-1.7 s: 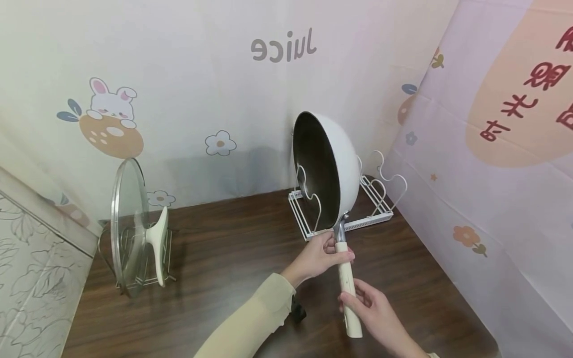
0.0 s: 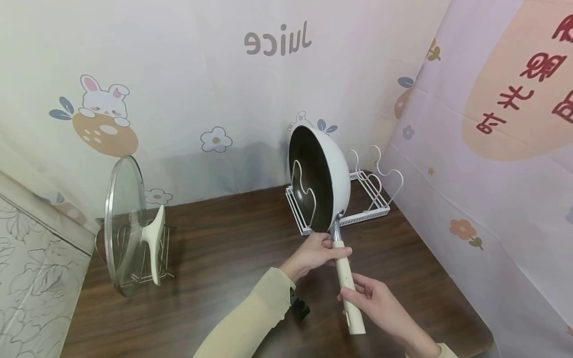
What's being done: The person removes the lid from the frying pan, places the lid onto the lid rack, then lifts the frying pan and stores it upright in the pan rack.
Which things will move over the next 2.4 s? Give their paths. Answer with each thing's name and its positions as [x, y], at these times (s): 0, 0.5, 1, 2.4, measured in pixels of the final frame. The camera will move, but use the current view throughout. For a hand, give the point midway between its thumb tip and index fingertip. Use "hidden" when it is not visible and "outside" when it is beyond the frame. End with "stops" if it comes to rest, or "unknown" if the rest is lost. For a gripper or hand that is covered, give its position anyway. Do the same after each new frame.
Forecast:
left hand: [358, 251] [347, 243] [343, 247] [313, 229]
right hand: [353, 283] [353, 280] [352, 281] [335, 261]

